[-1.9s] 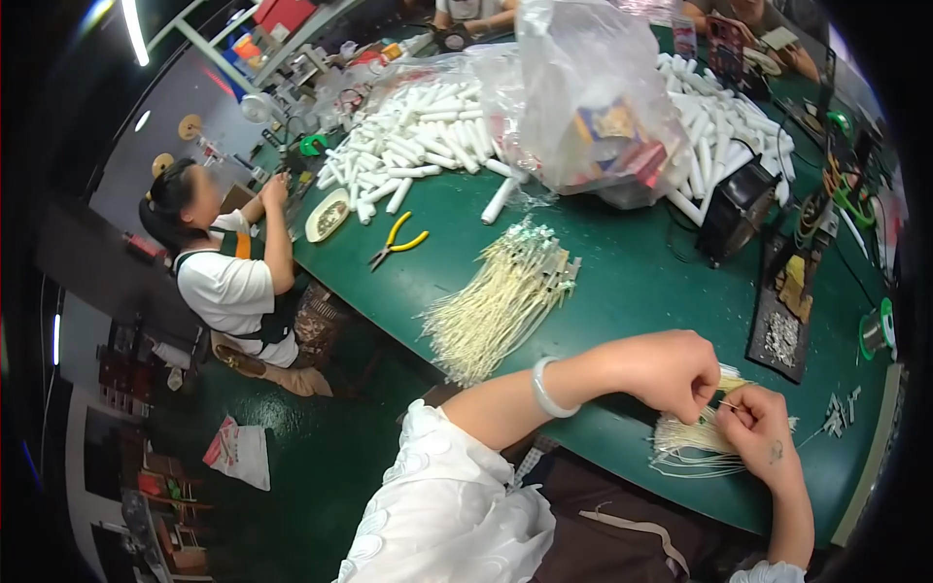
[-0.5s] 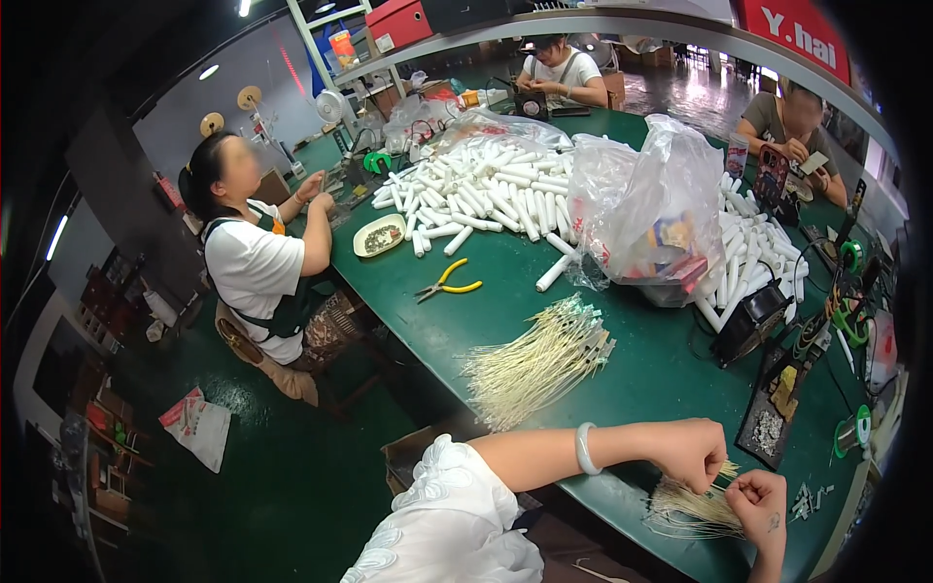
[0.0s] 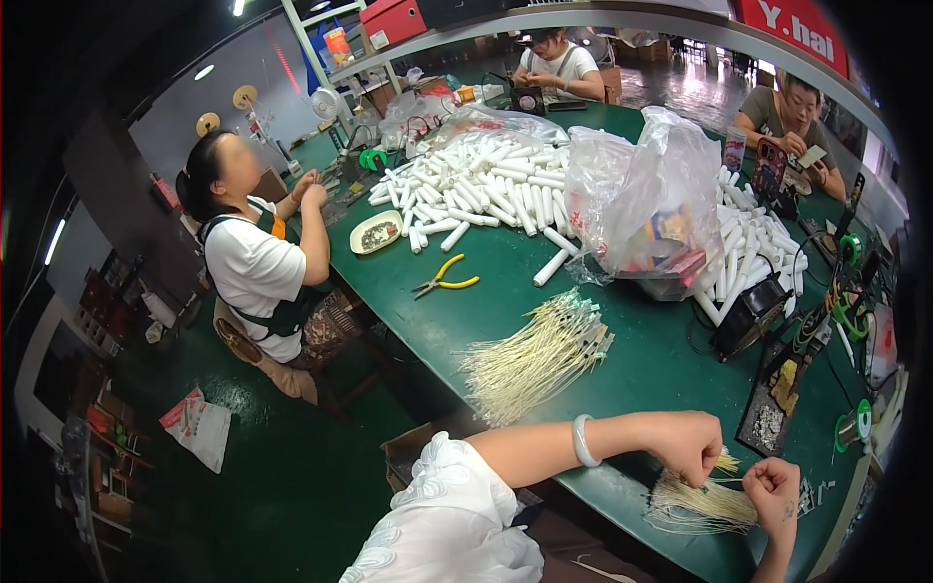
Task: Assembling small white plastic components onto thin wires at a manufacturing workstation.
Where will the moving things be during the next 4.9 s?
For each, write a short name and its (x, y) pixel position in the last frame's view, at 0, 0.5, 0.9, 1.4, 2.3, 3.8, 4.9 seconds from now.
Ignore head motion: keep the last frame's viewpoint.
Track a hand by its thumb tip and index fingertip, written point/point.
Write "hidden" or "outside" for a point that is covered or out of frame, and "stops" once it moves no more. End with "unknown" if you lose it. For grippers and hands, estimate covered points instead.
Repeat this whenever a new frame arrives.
small green circuit board with wires: hidden hidden (509, 324) (514, 326) (722, 447) stops
left hand: (688, 483)/(690, 478) (706, 479)/(706, 476) (708, 483)/(709, 478) (708, 481)/(707, 478) (709, 451)/(709, 452) stops
right hand: (747, 481)/(751, 487) (738, 484)/(741, 488) (733, 486)/(736, 491) (732, 484)/(734, 489) (739, 467)/(746, 453) (735, 463)/(742, 456) (732, 463)/(739, 456)

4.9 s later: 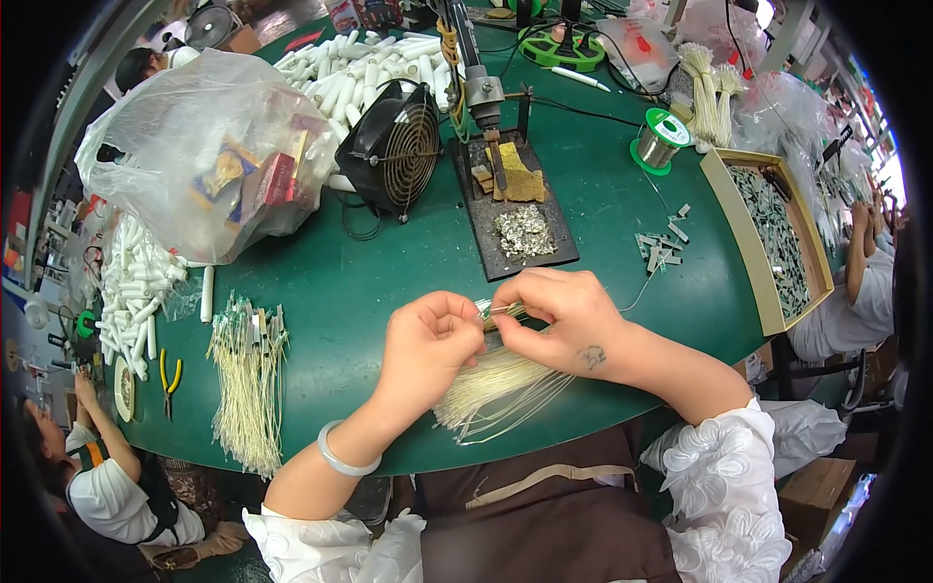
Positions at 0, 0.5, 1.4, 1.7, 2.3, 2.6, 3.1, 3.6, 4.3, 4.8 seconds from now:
small green circuit board with wires: (483, 309) (488, 309) (502, 223) (501, 218) (498, 221) (498, 216) (486, 210) (436, 227) (448, 252) (471, 278)
strand of solder wire: (503, 308) (508, 291) (520, 215) (520, 212) (517, 216) (515, 211) (517, 223) (484, 294) (485, 296) (489, 282)
left hand: (476, 323)/(479, 323) (481, 314)/(482, 316) (494, 228)/(494, 226) (494, 222)/(492, 219) (487, 224)/(487, 218) (490, 219)/(490, 213) (478, 219)/(481, 217) (426, 239)/(429, 237) (439, 260)/(437, 263) (461, 282)/(460, 280)
right hand: (504, 319)/(504, 307) (500, 306)/(508, 304) (521, 226)/(530, 224) (522, 221)/(532, 222) (520, 227)/(528, 226) (520, 219)/(528, 222) (524, 229)/(530, 230) (493, 304)/(491, 295) (491, 306)/(494, 297) (496, 287)/(494, 275)

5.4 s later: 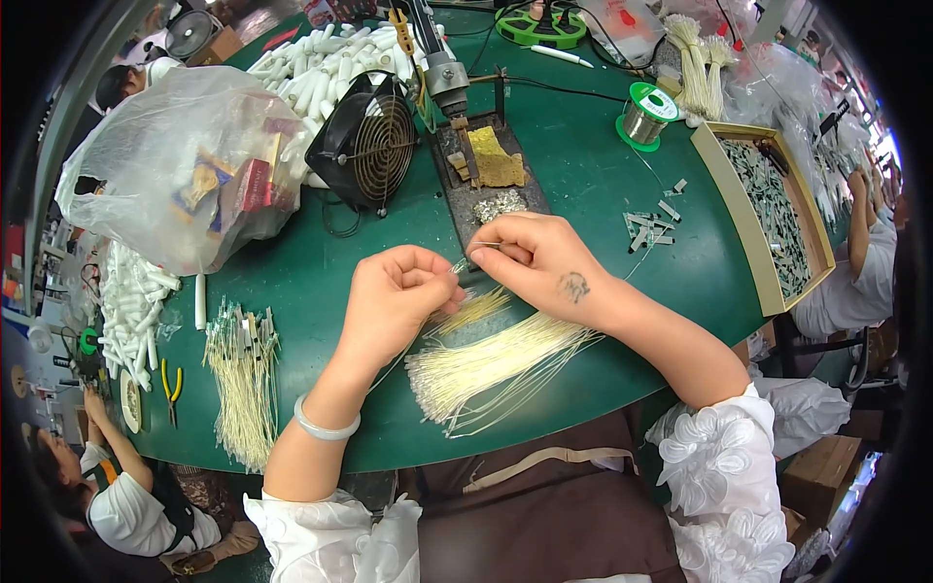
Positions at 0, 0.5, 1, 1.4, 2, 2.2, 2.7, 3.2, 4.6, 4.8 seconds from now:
small green circuit board with wires: (459, 267) (462, 263) (474, 210) (477, 202) (474, 200) (474, 198) (439, 204) (149, 373) hidden hidden
strand of solder wire: (485, 245) (481, 246) (493, 202) (493, 196) (492, 194) (495, 188) (590, 129) (640, 188) (530, 242) (525, 249)
left hand: (451, 278)/(450, 276) (454, 268)/(456, 270) (461, 210)/(466, 213) (466, 201)/(468, 205) (464, 201)/(465, 203) (463, 202)/(465, 201) (428, 208)/(437, 214) (142, 378)/(150, 383) (487, 313)/(485, 311) (482, 300)/(477, 301)
right hand: (482, 259)/(483, 250) (474, 259)/(478, 257) (494, 209)/(499, 214) (497, 200)/(502, 205) (497, 200)/(500, 204) (499, 197)/(504, 199) (594, 133)/(592, 142) (644, 218)/(650, 212) (522, 262)/(517, 257) (515, 268)/(518, 267)

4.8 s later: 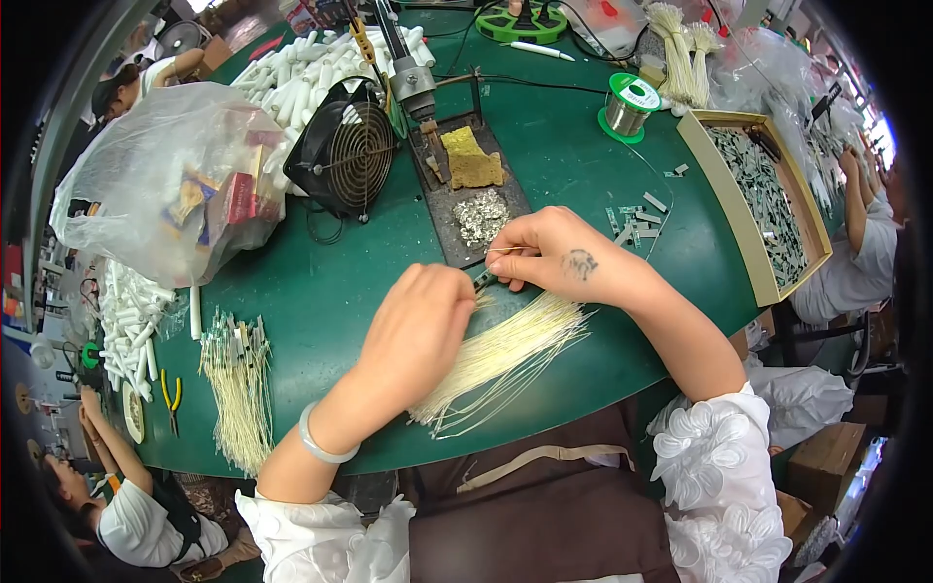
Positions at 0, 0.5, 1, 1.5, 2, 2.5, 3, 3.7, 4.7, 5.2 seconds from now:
small green circuit board: (484, 278) (472, 282) (468, 281) (467, 283) (464, 278) (453, 240) (458, 208) (457, 196) (422, 244) (407, 286)
strand of solder wire: (506, 249) (484, 259) (482, 261) (480, 261) (474, 260) (496, 216) (475, 204) (469, 200) (471, 306) (462, 339)
left hand: (464, 302)/(458, 304) (456, 291)/(451, 291) (455, 288)/(450, 284) (460, 291)/(452, 285) (453, 283)/(456, 278) (451, 253)/(449, 249) (451, 218)/(450, 218) (447, 207)/(445, 205) (415, 254)/(415, 257) (399, 298)/(400, 298)
right hand: (496, 269)/(500, 268) (478, 269)/(480, 278) (474, 272)/(469, 275) (477, 278)/(468, 272) (473, 278)/(465, 271) (490, 230)/(492, 217) (476, 214)/(484, 211) (473, 208)/(481, 207) (474, 321)/(473, 310) (465, 360)/(472, 349)

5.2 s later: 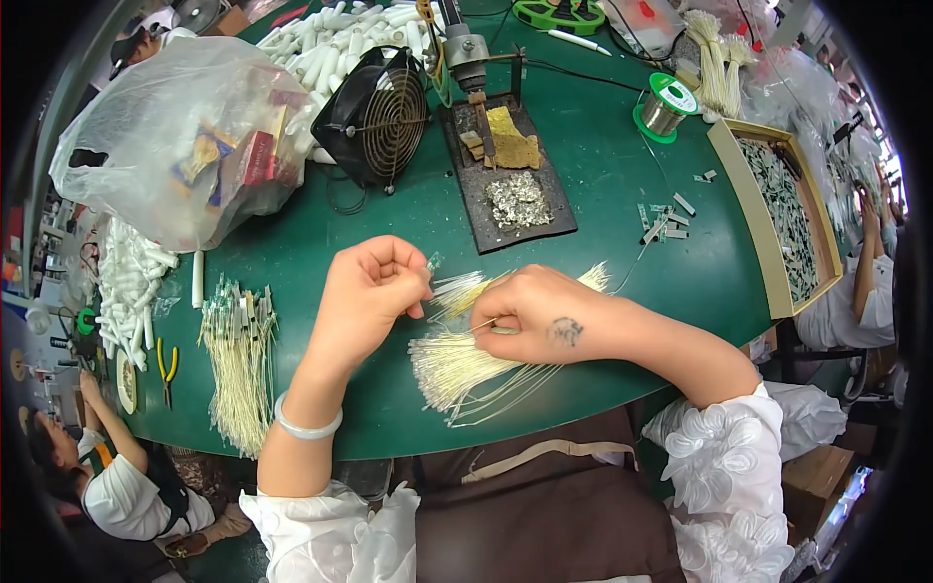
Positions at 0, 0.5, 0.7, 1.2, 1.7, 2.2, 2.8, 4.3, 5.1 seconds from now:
small green circuit board: (433, 264) (411, 313) (403, 333) (383, 381) (407, 343) (481, 282) (485, 281) (482, 261) (491, 187)
strand of solder wire: (485, 324) (488, 318) (485, 324) (510, 285) (522, 271) (517, 254) (514, 268) (507, 248) (508, 182)
long cream wire: hidden hidden hidden (393, 362) (384, 386) (404, 356) hidden hidden (405, 323)
left hand: (424, 276)/(424, 276) (413, 368)/(414, 359) (411, 370)/(413, 361) (358, 388)/(358, 383) (383, 351)/(380, 341) (471, 296)/(472, 300) (471, 292)/(472, 290) (476, 273)/(475, 269) (482, 193)/(481, 190)
right hand: (488, 346)/(494, 335) (489, 344)/(497, 331) (486, 350)/(493, 335) (508, 313)/(516, 312) (514, 296)/(524, 298) (524, 280)/(509, 257) (513, 293)/(511, 278) (504, 264)/(510, 259) (512, 189)/(520, 191)

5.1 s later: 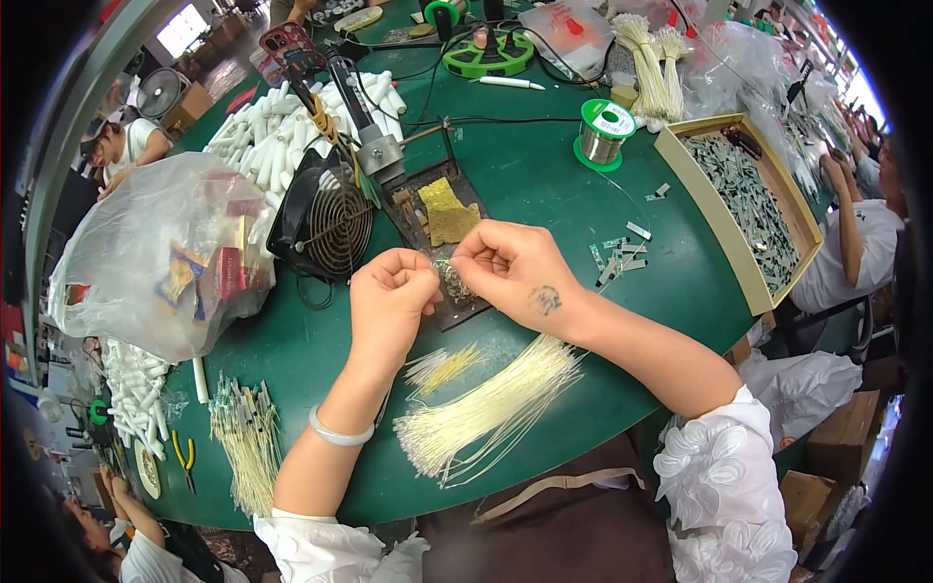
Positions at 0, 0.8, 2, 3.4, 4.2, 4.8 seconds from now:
small green circuit board: (440, 265) (436, 266) (378, 276) (392, 318) (429, 343) (430, 335)
strand of solder wire: (453, 259) (453, 260) (459, 304) (443, 347) (438, 340) (449, 316)
long cream wire: (385, 404) (385, 403) (368, 393) (360, 442) (370, 442) hidden
left hand: (433, 273)/(432, 270) (424, 275)/(423, 270) (372, 287)/(376, 291) (387, 329)/(387, 330) (420, 349)/(420, 350) (424, 345)/(422, 346)
right hand: (457, 266)/(466, 265) (460, 271)/(467, 268) (462, 314)/(464, 312) (451, 348)/(452, 341) (448, 339)/(451, 334) (447, 331)/(449, 326)

